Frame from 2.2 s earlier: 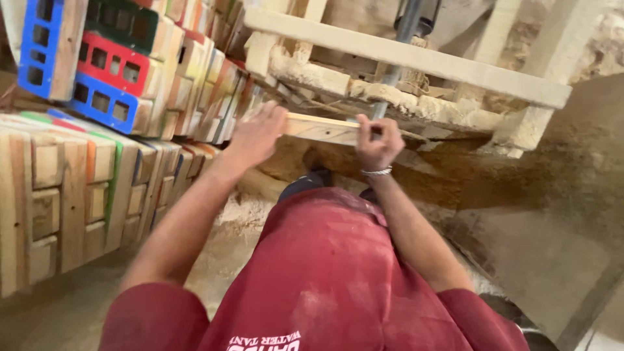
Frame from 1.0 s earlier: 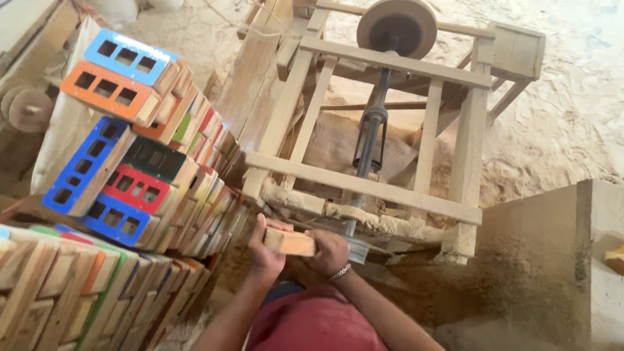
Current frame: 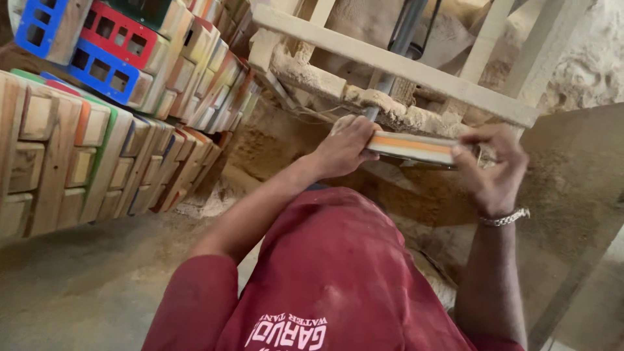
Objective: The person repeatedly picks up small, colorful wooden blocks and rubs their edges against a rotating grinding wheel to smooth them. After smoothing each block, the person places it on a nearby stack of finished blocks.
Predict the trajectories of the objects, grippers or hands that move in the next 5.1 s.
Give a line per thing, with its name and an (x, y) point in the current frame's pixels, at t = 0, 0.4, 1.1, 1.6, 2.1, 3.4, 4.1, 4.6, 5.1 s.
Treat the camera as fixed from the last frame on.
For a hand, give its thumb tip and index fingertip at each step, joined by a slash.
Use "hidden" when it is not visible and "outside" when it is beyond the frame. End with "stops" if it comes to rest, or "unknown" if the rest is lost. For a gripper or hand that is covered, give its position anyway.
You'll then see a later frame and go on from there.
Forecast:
dark green-faced wooden block: (414, 148) (390, 152) (318, 127) (333, 143) (318, 151) (618, 295) outside hidden hidden
blue-faced wooden block: (47, 20) (47, 20) (47, 20) (47, 20) (47, 20) (47, 20) (47, 20) (47, 20) (50, 35)
left hand: (376, 156)/(378, 129) (354, 145)/(363, 133) (297, 135)/(297, 110) (280, 98)/(308, 118) (276, 110)/(295, 130) (504, 255)/(504, 253) (442, 210)/(438, 214) (270, 79)/(270, 77) (114, 14)/outside
right hand: (467, 146)/(470, 137) (420, 141)/(428, 148) (349, 114)/(357, 119) (361, 157)/(375, 148) (319, 160)/(334, 142) (577, 311)/(592, 322) outside (495, 203)/(524, 201) (439, 208)/(471, 202)

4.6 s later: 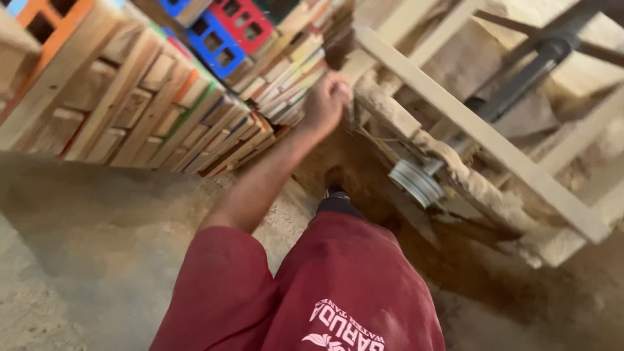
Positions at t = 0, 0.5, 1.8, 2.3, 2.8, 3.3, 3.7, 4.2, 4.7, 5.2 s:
blue-faced wooden block: (180, 7) (194, 1) (431, 210) (451, 215) (451, 192) (391, 152) (400, 155) (407, 156) (378, 160) (389, 153)
left hand: (346, 85)/(346, 85) outside (421, 225)/(418, 222) (404, 192)/(431, 173) (395, 169)/(414, 161) (348, 141)/(360, 130) (358, 145)/(366, 106) (363, 114)/(375, 135) (342, 126)/(356, 143) (367, 130)/(374, 129)
right hand: (519, 275)/(552, 284) (459, 260)/(494, 266) (493, 210)/(463, 216) (496, 227)/(501, 242) (485, 201)/(495, 216) (422, 165)/(425, 172) (440, 170)/(442, 178) (399, 180)/(419, 176) (365, 172)/(388, 158) (373, 170)/(391, 156)

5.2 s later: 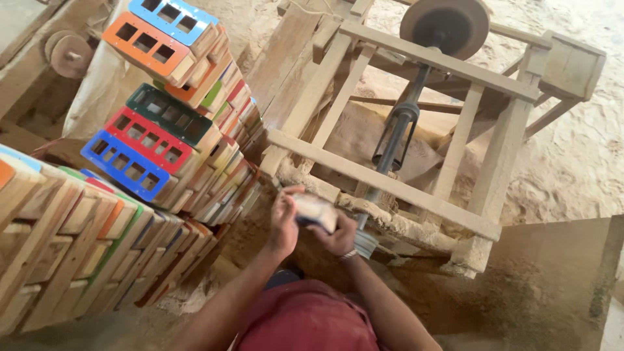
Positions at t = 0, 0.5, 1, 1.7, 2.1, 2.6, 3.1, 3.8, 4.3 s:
blue-faced wooden block: (314, 213) (388, 228) (372, 231) (314, 228) (336, 230) (322, 235) (315, 236) (365, 232) (512, 336)
left hand: (291, 196)/(298, 192) (359, 236)/(358, 213) (339, 227)/(345, 215) (294, 233)/(294, 213) (265, 199)/(296, 199) (284, 202)/(299, 219) (283, 203)/(300, 218) (360, 233)/(360, 222) (507, 314)/(507, 308)
right hand: (311, 227)/(322, 209) (409, 224)/(421, 219) (396, 224)/(403, 229) (339, 218)/(345, 221) (385, 229)/(386, 234) (324, 253)/(340, 232) (324, 242)/(329, 227) (373, 245)/(396, 222) outside

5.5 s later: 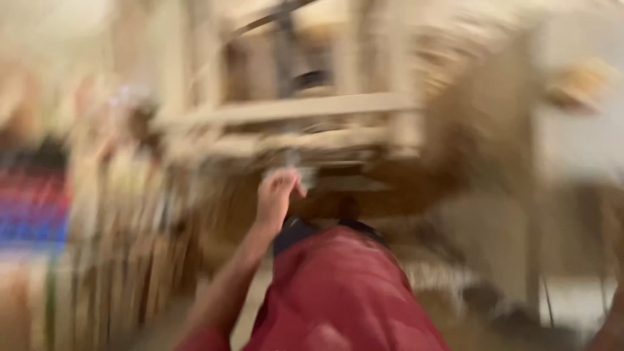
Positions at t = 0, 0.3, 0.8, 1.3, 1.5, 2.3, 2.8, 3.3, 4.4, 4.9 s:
blue-faced wooden block: (29, 232) (29, 232) (36, 258) (24, 255) (96, 208) (328, 222) (325, 177) (277, 197) (259, 203) (250, 215)
left hand: (293, 175)/(298, 183) (113, 206)/(103, 201) (68, 271)/(26, 282) (40, 273)/outside (116, 264)/(47, 268) (255, 255)/(240, 221) (256, 207)/(254, 198) (209, 224)/(209, 214) (173, 222)/(204, 218) (184, 221)/(212, 221)
right hand: (573, 223)/outside (398, 228)/(419, 212) (379, 222)/(392, 206) (380, 223)/(385, 212) (339, 218)/(341, 203) (338, 240)/(333, 218) (330, 176)/(336, 171) (277, 192)/(284, 193) (241, 250)/(257, 219) (235, 237)/(248, 210)

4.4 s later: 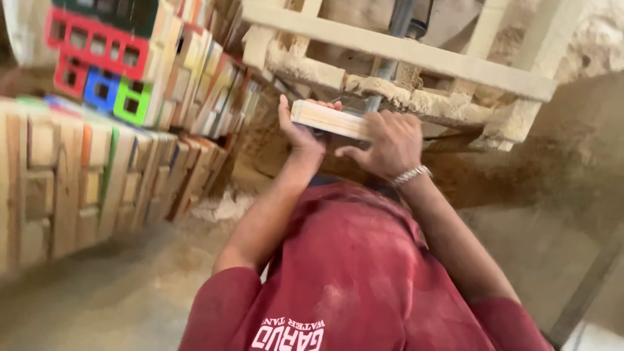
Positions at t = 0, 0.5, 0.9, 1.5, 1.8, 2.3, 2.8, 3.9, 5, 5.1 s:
blue-faced wooden block: (336, 122) (334, 126) (332, 121) (447, 143) (429, 147) (361, 129) (369, 123) (342, 132) (461, 166) (498, 186)
left hand: (276, 97)/(310, 105) (288, 99)/(315, 111) (287, 96)/(315, 103) (394, 150)/(397, 126) (373, 142)/(387, 125) (328, 131)/(330, 112) (304, 98)/(325, 78) (297, 101)/(325, 117) (444, 153)/(448, 148) (482, 172)/(484, 171)
right hand: (339, 151)/(368, 127) (333, 137)/(356, 116) (332, 132)/(349, 110) (485, 138)/(496, 134) (464, 136)/(473, 135) (399, 119)/(406, 119) (431, 118)/(438, 120) (353, 130)/(363, 117) (446, 247)/(473, 206) (472, 252)/(503, 224)

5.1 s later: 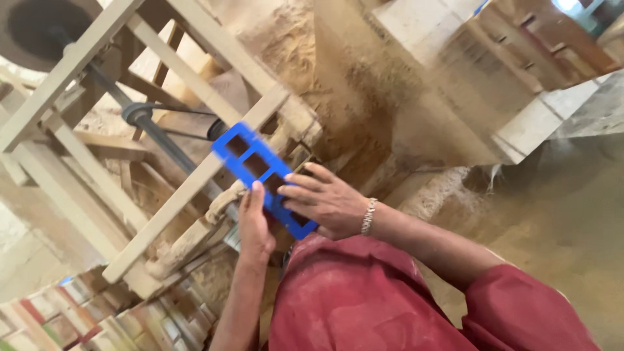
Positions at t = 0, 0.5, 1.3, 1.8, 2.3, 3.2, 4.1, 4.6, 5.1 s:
blue-faced wooden block: (266, 181) outside hidden hidden hidden hidden hidden hidden hidden
red-faced wooden block: outside outside outside outside outside (198, 287) (159, 302) (129, 338) (137, 324)
left hand: (254, 184)/(264, 175) (311, 177)/(318, 177) (212, 222)/(217, 221) outside outside (227, 270)/(196, 253) (195, 284)/(185, 279) (161, 343)/(116, 339) (145, 300)/(169, 289)
right hand: (311, 228)/(285, 203) (538, 36)/outside (368, 80)/(391, 55) (311, 172)/(307, 143) (239, 248)/(226, 232) (260, 191)/(257, 184) (210, 220)/(216, 218) (185, 240)/(192, 241) (210, 284)/(204, 254)

